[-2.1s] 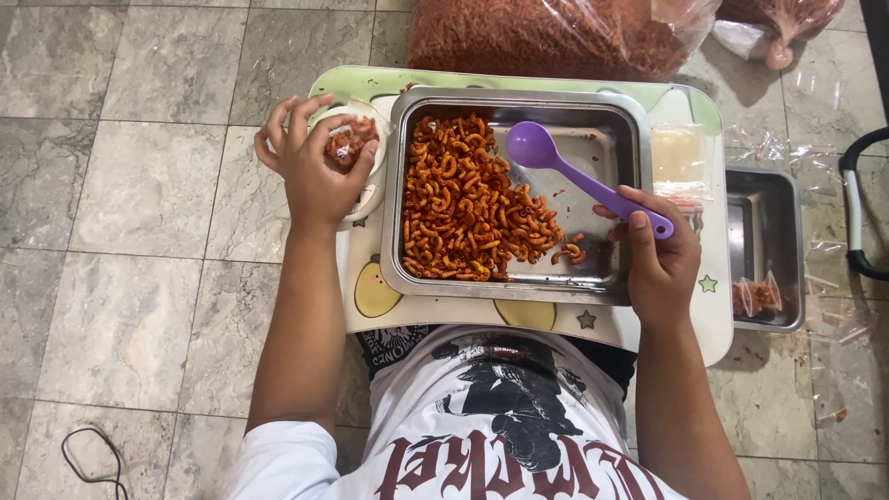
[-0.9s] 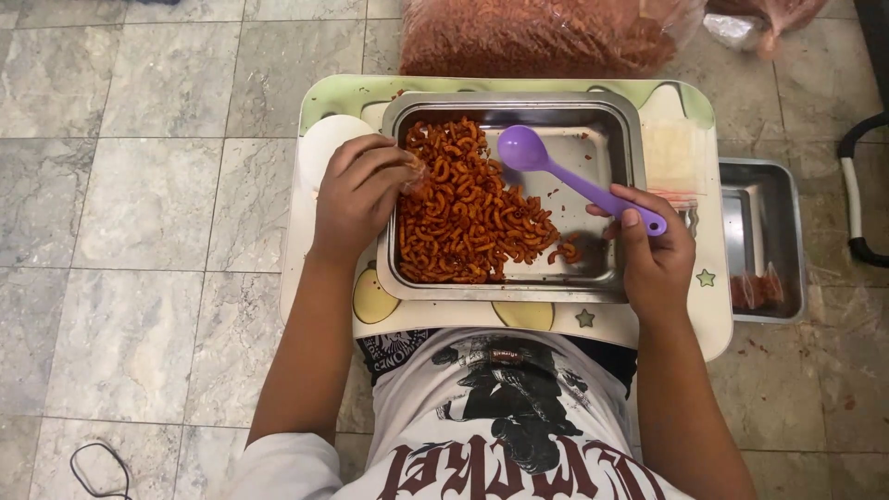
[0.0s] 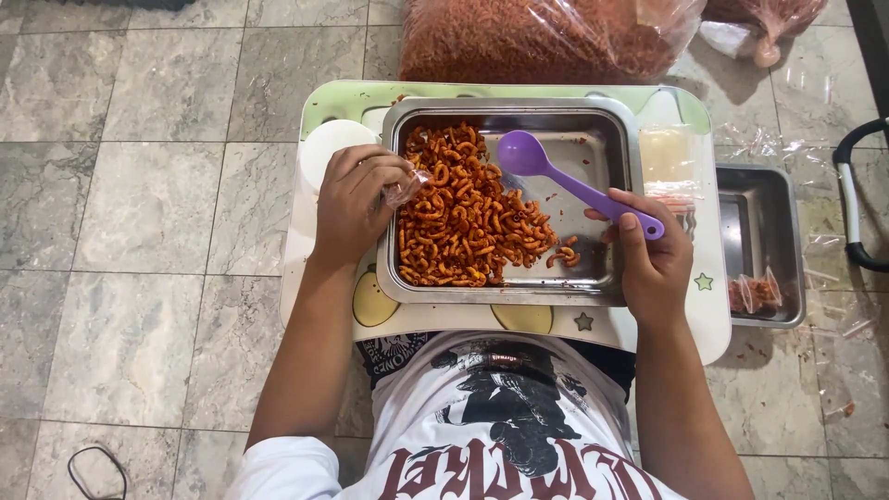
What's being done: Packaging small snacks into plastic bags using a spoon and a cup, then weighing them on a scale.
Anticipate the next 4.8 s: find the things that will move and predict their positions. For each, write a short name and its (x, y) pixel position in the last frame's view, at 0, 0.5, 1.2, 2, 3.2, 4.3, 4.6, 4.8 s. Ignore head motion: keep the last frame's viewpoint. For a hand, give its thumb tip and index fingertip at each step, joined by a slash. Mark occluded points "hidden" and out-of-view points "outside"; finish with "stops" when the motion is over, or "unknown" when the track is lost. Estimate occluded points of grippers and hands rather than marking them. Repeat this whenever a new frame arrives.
small clear zip bag of snacks: (404, 186) (407, 183) (403, 188) (323, 158) (329, 143) stops
left hand: (415, 178)/(409, 185) (413, 177)/(415, 172) (417, 181)/(414, 172) (311, 149)/(312, 133) (270, 141)/(295, 128) (287, 138)/(300, 125) stops

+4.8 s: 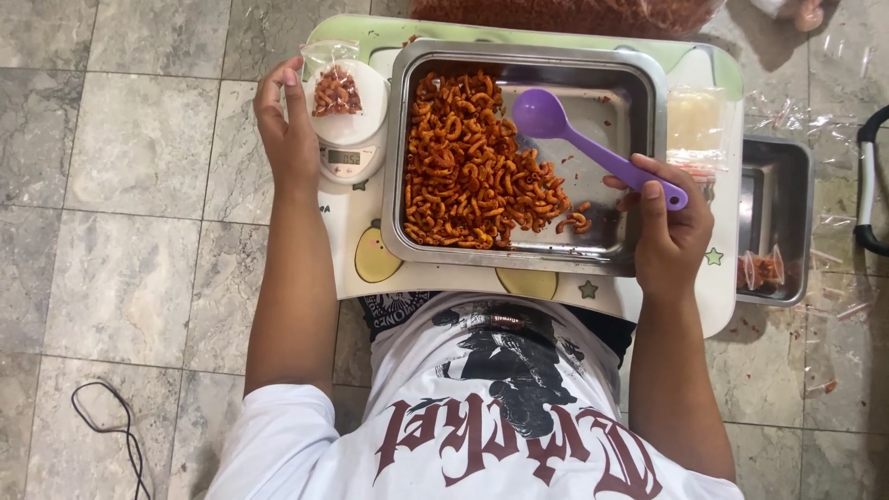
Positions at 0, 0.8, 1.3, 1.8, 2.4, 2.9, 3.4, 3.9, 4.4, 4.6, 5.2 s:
small clear zip bag of snacks: (333, 83) (337, 83) (339, 90) (406, 122) (417, 146) (410, 149) (413, 148) (401, 138) (330, 83) stops
left hand: (290, 77)/(303, 62) (329, 82)/(319, 67) (364, 103)/(332, 82) (420, 115)/(413, 104) (433, 142)/(424, 133) (436, 149)/(432, 124) (434, 141)/(428, 127) (420, 127)/(419, 119) (327, 74)/(300, 45) (312, 78)/(321, 68) (286, 74)/(282, 50)

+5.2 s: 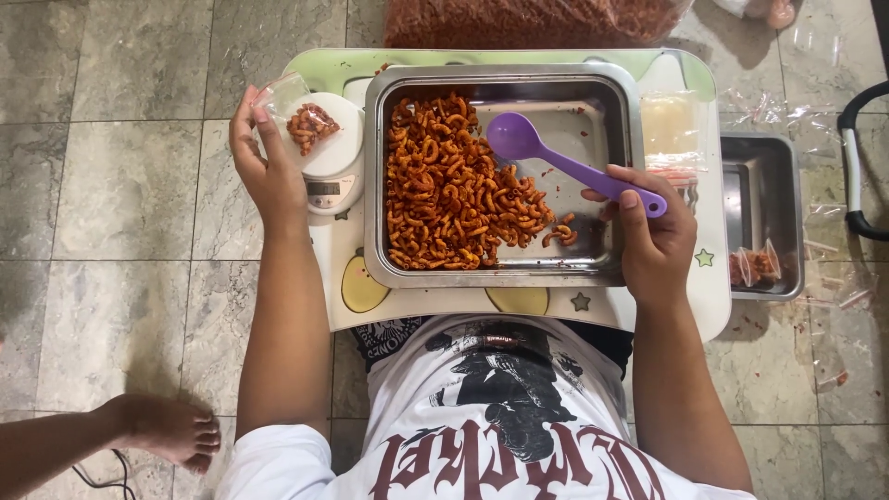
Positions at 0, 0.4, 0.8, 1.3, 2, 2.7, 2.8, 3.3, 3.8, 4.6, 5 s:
small clear zip bag of snacks: (303, 118) (303, 118) (303, 118) (303, 118) (317, 128) (347, 147) (357, 153) (384, 165) (388, 168) (383, 168) (393, 171)
left hand: (257, 113)/(254, 89) (258, 115)/(258, 92) (262, 113)/(260, 90) (266, 112)/(267, 96) (306, 127)/(300, 122) (376, 145)/(354, 117) (386, 153)/(367, 129) (401, 156)/(394, 140) (404, 158)/(396, 138) (410, 166)/(395, 145) (403, 164)/(392, 149)

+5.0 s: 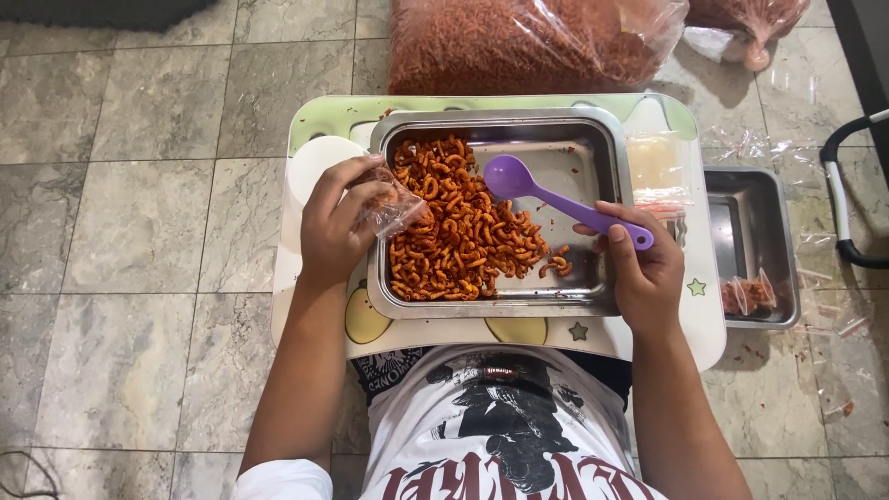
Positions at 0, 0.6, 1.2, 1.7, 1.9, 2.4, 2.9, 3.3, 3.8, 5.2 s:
small clear zip bag of snacks: (393, 206) (389, 200) (386, 193) (389, 200) (364, 182) (313, 168) (315, 162) (315, 162) (318, 159) (398, 196)
left hand: (402, 200)/(392, 186) (393, 192)/(390, 183) (398, 193)/(399, 185) (397, 193)/(388, 175) (377, 181)/(352, 160) (305, 151)/(296, 170) (267, 157)/(270, 140) (275, 156)/(275, 142) (325, 157)/(305, 157) (389, 189)/(390, 176)

